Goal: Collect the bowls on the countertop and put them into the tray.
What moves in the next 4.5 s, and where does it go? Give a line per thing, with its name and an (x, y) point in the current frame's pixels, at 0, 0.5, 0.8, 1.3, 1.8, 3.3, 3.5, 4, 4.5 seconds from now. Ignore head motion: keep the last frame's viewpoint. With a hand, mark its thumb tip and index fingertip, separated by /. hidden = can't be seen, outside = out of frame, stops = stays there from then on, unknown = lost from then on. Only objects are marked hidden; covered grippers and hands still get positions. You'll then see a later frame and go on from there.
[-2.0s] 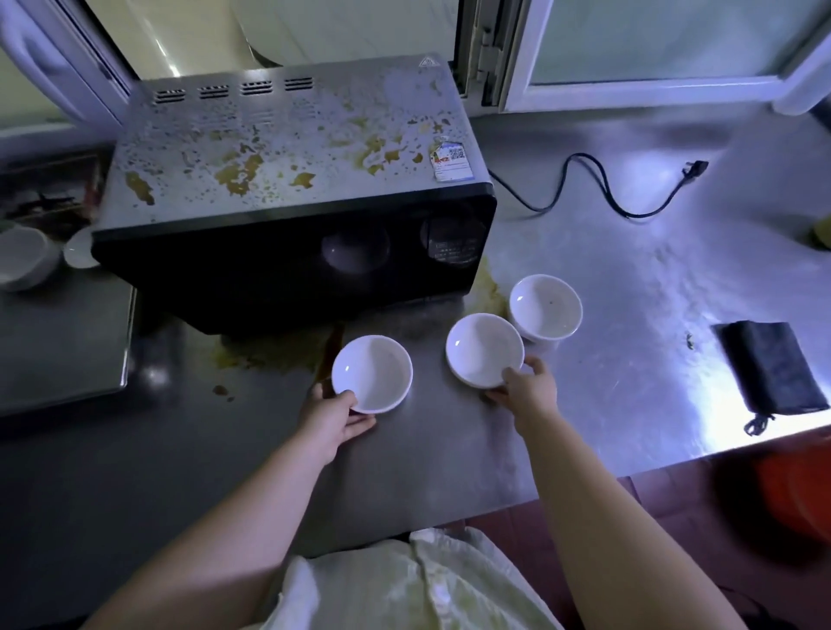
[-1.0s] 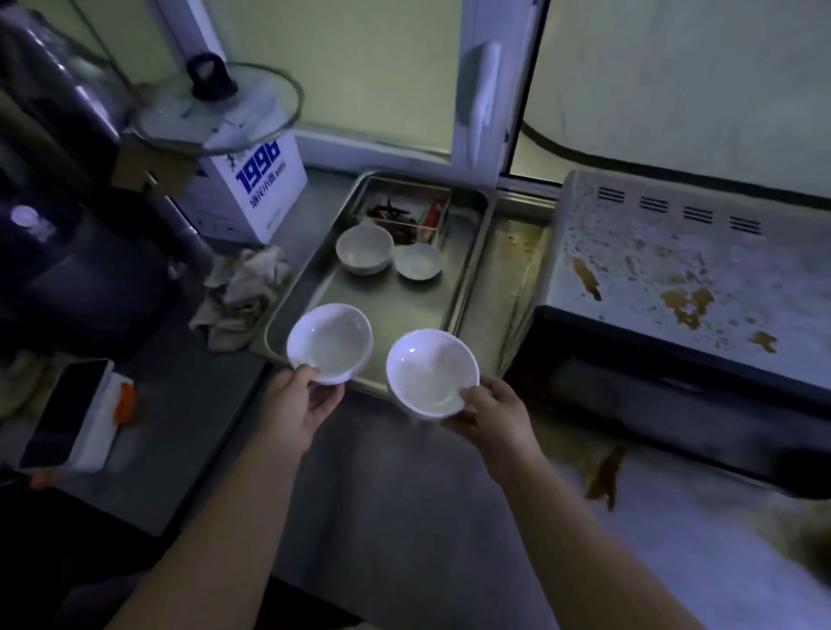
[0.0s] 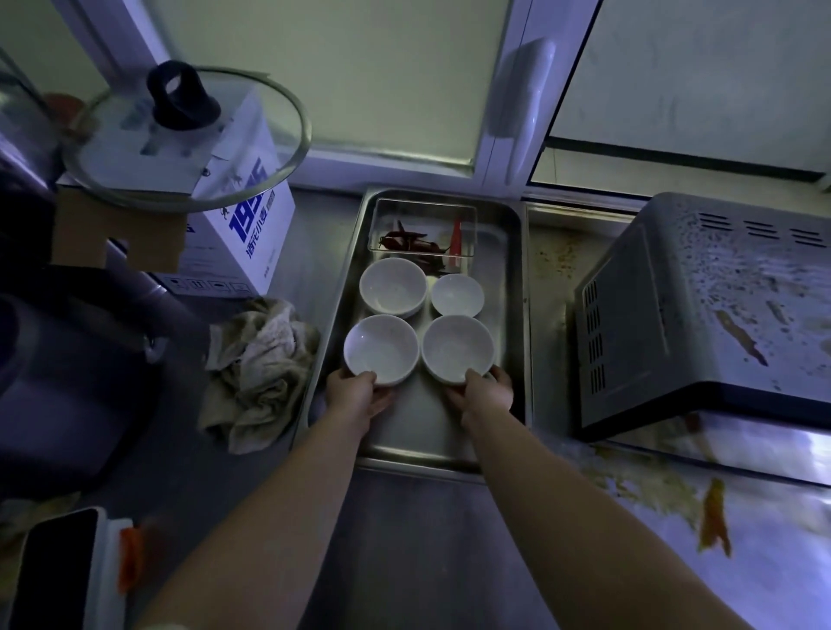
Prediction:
white bowl with dark specks: outside outside outside outside outside (562, 537) (477, 494) (397, 426) (417, 416)
left hand: (373, 376)/(364, 368) (421, 409)/(418, 399) (529, 520)/(533, 500) outside outside (516, 569)/(543, 595) (432, 512)/(446, 505) (354, 432)/(365, 430) (379, 416)/(378, 413)
right hand: (465, 373)/(485, 364) (486, 424)/(484, 408) (597, 509)/(577, 480) outside outside (621, 565)/(608, 527) (526, 521)/(521, 486) (431, 441)/(433, 423) (446, 439)/(448, 419)

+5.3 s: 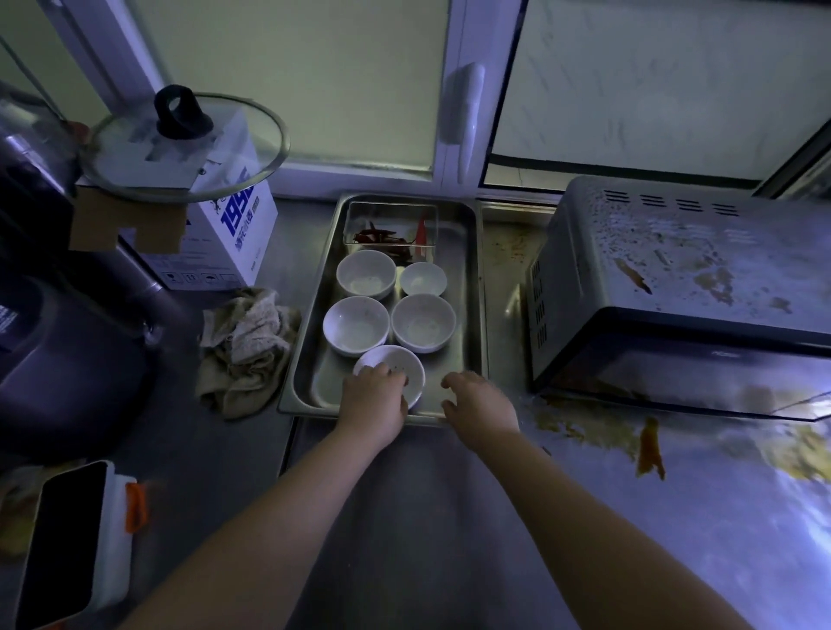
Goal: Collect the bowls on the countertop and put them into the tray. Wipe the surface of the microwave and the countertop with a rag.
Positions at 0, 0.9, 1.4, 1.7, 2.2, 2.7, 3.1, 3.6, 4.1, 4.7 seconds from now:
left hand: (398, 391)/(403, 375) (830, 482)/(827, 469) outside outside outside outside outside outside outside outside/(822, 312)
right hand: (447, 401)/(445, 384) outside outside outside outside outside outside outside outside outside

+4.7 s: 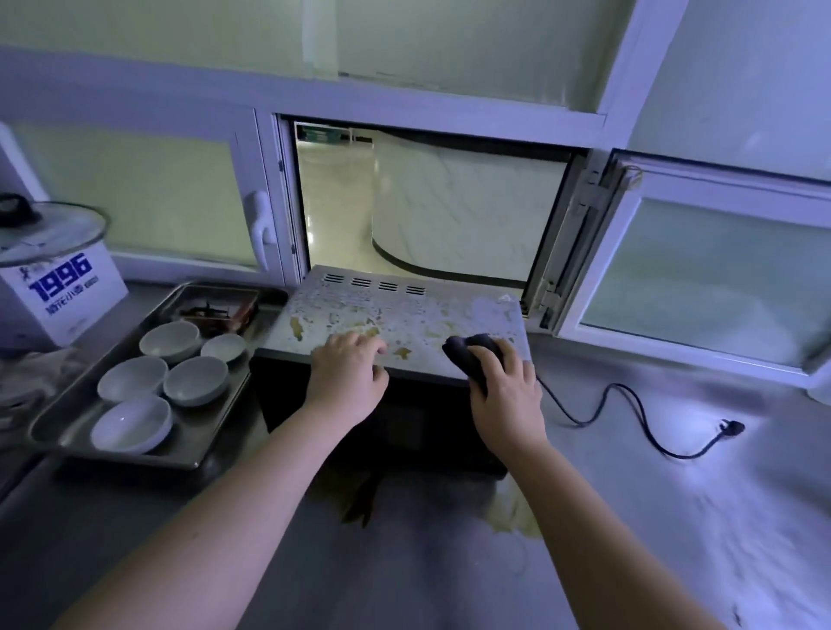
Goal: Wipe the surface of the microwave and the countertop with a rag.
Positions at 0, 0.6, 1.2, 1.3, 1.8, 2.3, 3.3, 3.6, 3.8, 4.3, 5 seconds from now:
dark rag with loop: (474, 357) (408, 342) (401, 327) (406, 314) (396, 326) (396, 314) (420, 339) (427, 308) (431, 282) (420, 338) (427, 280)
left hand: (379, 365)/(381, 348) (357, 336)/(356, 322) (359, 329)/(361, 309) (359, 328)/(362, 308) (358, 330)/(360, 310) (358, 333)/(360, 312) (387, 315)/(393, 297) (391, 316)/(392, 294) stops
right hand: (476, 376)/(474, 348) (412, 355)/(406, 331) (401, 333)/(395, 309) (404, 318)/(400, 297) (389, 336)/(390, 310) (392, 320)/(389, 299) (416, 352)/(410, 324) (422, 313)/(425, 293) (423, 286)/(428, 270) (415, 352)/(409, 322) (416, 286)/(423, 267)

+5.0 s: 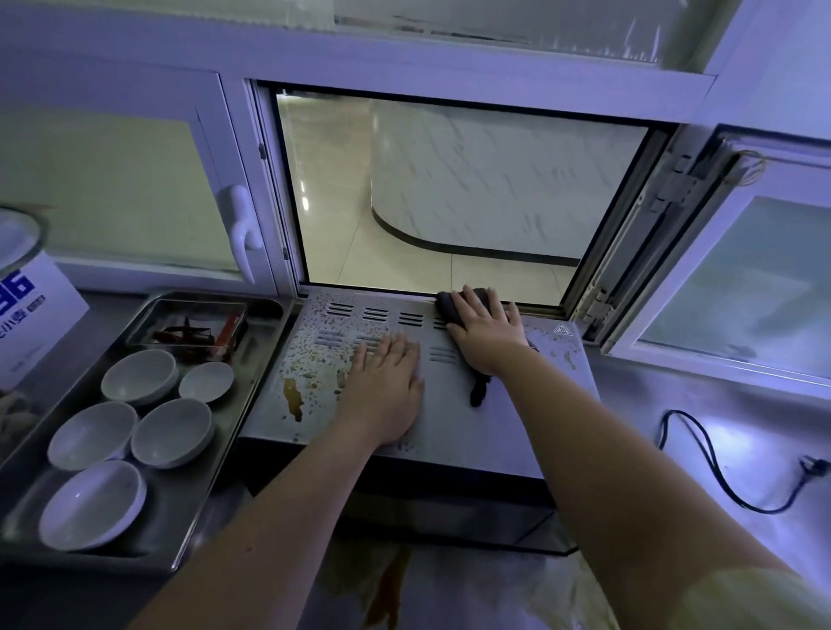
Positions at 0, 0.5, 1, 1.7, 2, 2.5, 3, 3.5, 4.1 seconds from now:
dark rag with loop: (462, 310) (459, 421) (457, 308) (497, 355) (490, 312) (562, 319) (479, 314) (543, 373) (483, 308)
left hand: (419, 369)/(413, 332) (414, 368)/(412, 330) (415, 368)/(410, 332) (450, 336)/(449, 313) (452, 334)/(446, 309) (451, 334)/(447, 305) (449, 332)/(437, 299) (448, 332)/(440, 301) (439, 367)/(428, 325)
right hand: (449, 322)/(456, 292) (467, 445)/(443, 399) (448, 319)/(449, 291) (491, 368)/(486, 335) (476, 316)/(479, 291) (548, 320)/(558, 298) (465, 320)/(468, 291) (525, 388)/(521, 347) (467, 315)/(469, 288)

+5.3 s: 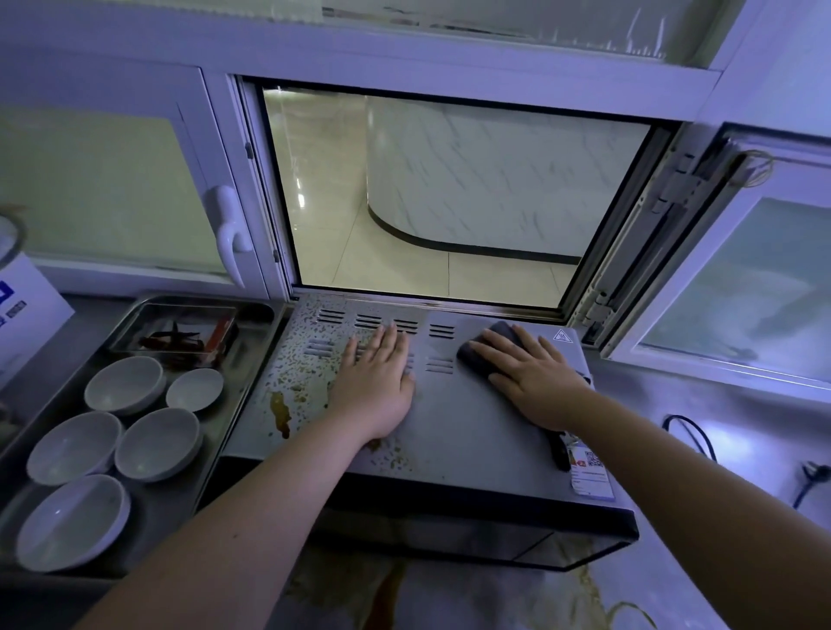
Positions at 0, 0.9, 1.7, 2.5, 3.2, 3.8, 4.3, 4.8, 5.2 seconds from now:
dark rag with loop: (495, 352) (457, 369) (544, 337) (567, 460) (460, 439) (432, 332) (440, 420) (429, 359) (419, 336)
left hand: (410, 363)/(403, 324) (407, 363)/(403, 326) (484, 386)/(474, 345) (475, 383)/(475, 346) (481, 407)/(450, 353) (474, 331)/(467, 302) (484, 455)/(491, 399) (467, 372)/(434, 321) (451, 340)/(420, 299)
right hand: (490, 369)/(474, 336) (442, 386)/(427, 351) (528, 346)/(525, 315) (556, 489)/(529, 433) (516, 357)/(502, 328) (502, 351)/(500, 322) (501, 353)/(500, 324) (490, 362)/(492, 327) (482, 366)/(490, 328)

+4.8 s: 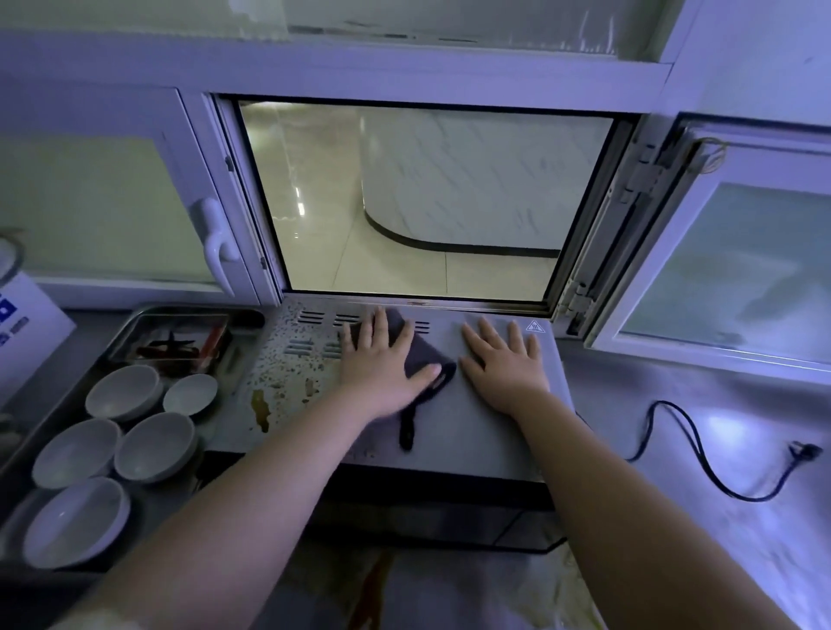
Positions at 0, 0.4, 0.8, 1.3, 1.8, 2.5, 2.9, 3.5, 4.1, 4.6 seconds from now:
dark rag with loop: (403, 353) (394, 333) (377, 402) (397, 313) (361, 388) (350, 404) (328, 397) (301, 409) (338, 349) (285, 421)
left hand: (437, 364)/(407, 318) (424, 335)/(395, 297) (411, 414)/(390, 355) (431, 316)/(403, 282) (393, 391)/(371, 341) (386, 413)/(360, 355) (364, 398)/(330, 346) (337, 421)/(309, 364) (367, 347)/(338, 307) (325, 412)/(283, 365)
right hand: (462, 354)/(465, 321) (454, 358)/(463, 322) (457, 356)/(463, 322) (454, 357)/(462, 321) (455, 359)/(463, 323) (448, 353)/(454, 319) (399, 354)/(409, 319) (399, 354)/(409, 318) (400, 352)/(408, 318) (337, 338)/(344, 302)

